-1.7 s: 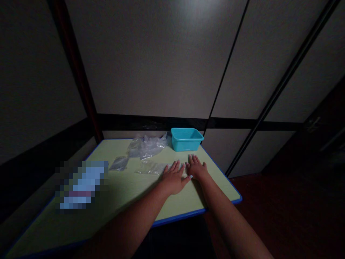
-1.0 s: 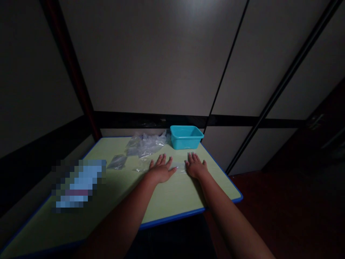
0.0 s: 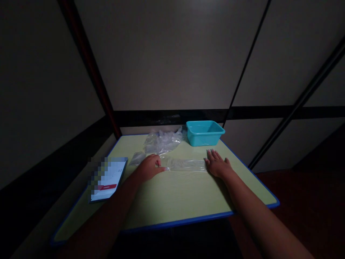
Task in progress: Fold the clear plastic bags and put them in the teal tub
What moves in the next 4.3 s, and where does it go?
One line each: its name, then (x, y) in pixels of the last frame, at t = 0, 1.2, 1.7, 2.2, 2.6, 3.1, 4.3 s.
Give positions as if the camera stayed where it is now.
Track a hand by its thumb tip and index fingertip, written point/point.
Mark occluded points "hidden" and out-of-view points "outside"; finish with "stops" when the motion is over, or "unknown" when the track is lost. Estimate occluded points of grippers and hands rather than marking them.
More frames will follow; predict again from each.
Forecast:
left hand: (164, 169)/(159, 167) (160, 168)/(159, 168) (160, 170)/(157, 170) (159, 159)/(156, 162) (162, 163)/(160, 163) (163, 162)/(158, 159) (161, 158)/(160, 159)

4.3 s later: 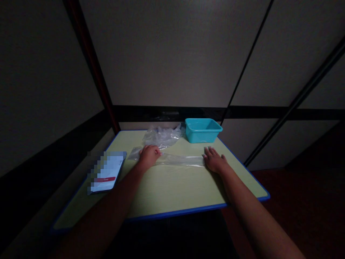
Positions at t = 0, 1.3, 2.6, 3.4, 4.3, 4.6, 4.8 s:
clear plastic bag: (182, 160) (173, 160) (172, 159) (177, 160) stops
left hand: (160, 153)/(159, 155) (203, 175)/(198, 158) (199, 169)/(191, 158) (162, 167)/(162, 163) (155, 164)/(160, 162) (156, 160)/(158, 161) (154, 158)/(156, 160)
right hand: (205, 155)/(205, 147) (188, 171)/(188, 152) (190, 169)/(189, 151) unknown

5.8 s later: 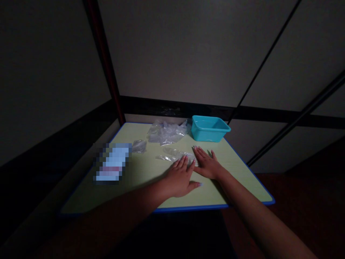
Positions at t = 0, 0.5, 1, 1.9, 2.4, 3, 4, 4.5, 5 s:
clear plastic bag: (179, 155) (183, 156) (182, 157) (181, 156) (184, 156) (188, 157) (184, 159) (190, 158) (194, 157)
left hand: (201, 184)/(195, 162) (188, 180)/(182, 160) (161, 149)/(162, 150) (161, 158)/(158, 157) (179, 157)/(179, 146) (193, 170)/(194, 155) (186, 160)/(179, 146) (188, 162)/(187, 153) (188, 163)/(186, 151)

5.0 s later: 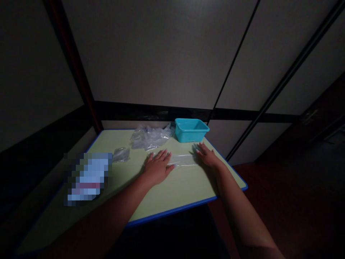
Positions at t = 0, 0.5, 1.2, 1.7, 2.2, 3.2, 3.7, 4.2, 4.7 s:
clear plastic bag: (180, 159) (180, 160) (179, 159) (178, 160) (179, 159) (178, 157) (176, 156) (173, 154) (169, 155)
left hand: (174, 165)/(172, 154) (177, 169)/(177, 157) (176, 168)/(175, 157) (176, 168)/(175, 157) (176, 168)/(176, 157) (178, 169)/(175, 157) (179, 171)/(175, 156) (180, 173)/(174, 157) (183, 178)/(174, 159)
right hand: (196, 150)/(196, 145) (191, 154)/(194, 153) (190, 155)/(197, 161) (191, 154)/(196, 159) (191, 153)/(195, 157) (191, 146)/(195, 152) (185, 142)/(190, 147) (174, 140)/(176, 144) (167, 140)/(168, 143)

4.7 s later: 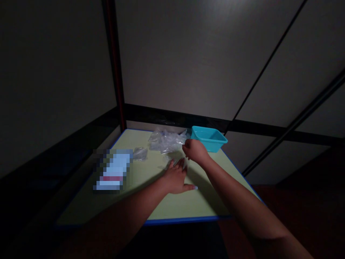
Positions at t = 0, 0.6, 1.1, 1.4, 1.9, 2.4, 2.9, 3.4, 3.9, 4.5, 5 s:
clear plastic bag: (184, 161) (182, 162) (177, 160) (179, 162) (177, 161) (176, 162) (176, 162) (175, 162) stops
left hand: (197, 188)/(189, 166) (182, 170)/(183, 159) (170, 147)/(174, 151) (174, 152)/(175, 150) (173, 157)/(169, 147) (171, 154)/(171, 146) (169, 155)/(172, 151) (167, 155)/(170, 153) (165, 157)/(168, 156) (166, 157)/(167, 156) (166, 161)/(166, 156)
right hand: (184, 146)/(185, 149) (183, 148)/(184, 152) (176, 152)/(177, 157) (180, 149)/(178, 155) (184, 155)/(182, 155) (182, 161)/(179, 157) (182, 162)/(178, 156) (182, 160)/(178, 159) stops

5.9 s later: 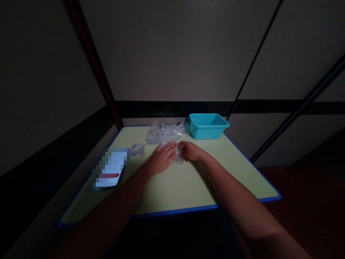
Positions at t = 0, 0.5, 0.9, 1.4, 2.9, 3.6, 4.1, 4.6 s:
clear plastic bag: (176, 156) (175, 156) (176, 156) (180, 159) stops
left hand: (176, 153)/(179, 145) (180, 164)/(179, 149) (178, 161)/(176, 148) (179, 166)/(178, 147) (182, 170)/(181, 153) (182, 169)/(179, 153) (183, 170)/(181, 154) (181, 168)/(179, 152)
right hand: (181, 154)/(176, 149) (179, 153)/(177, 151) (181, 155)/(177, 150) (187, 158)/(178, 148) stops

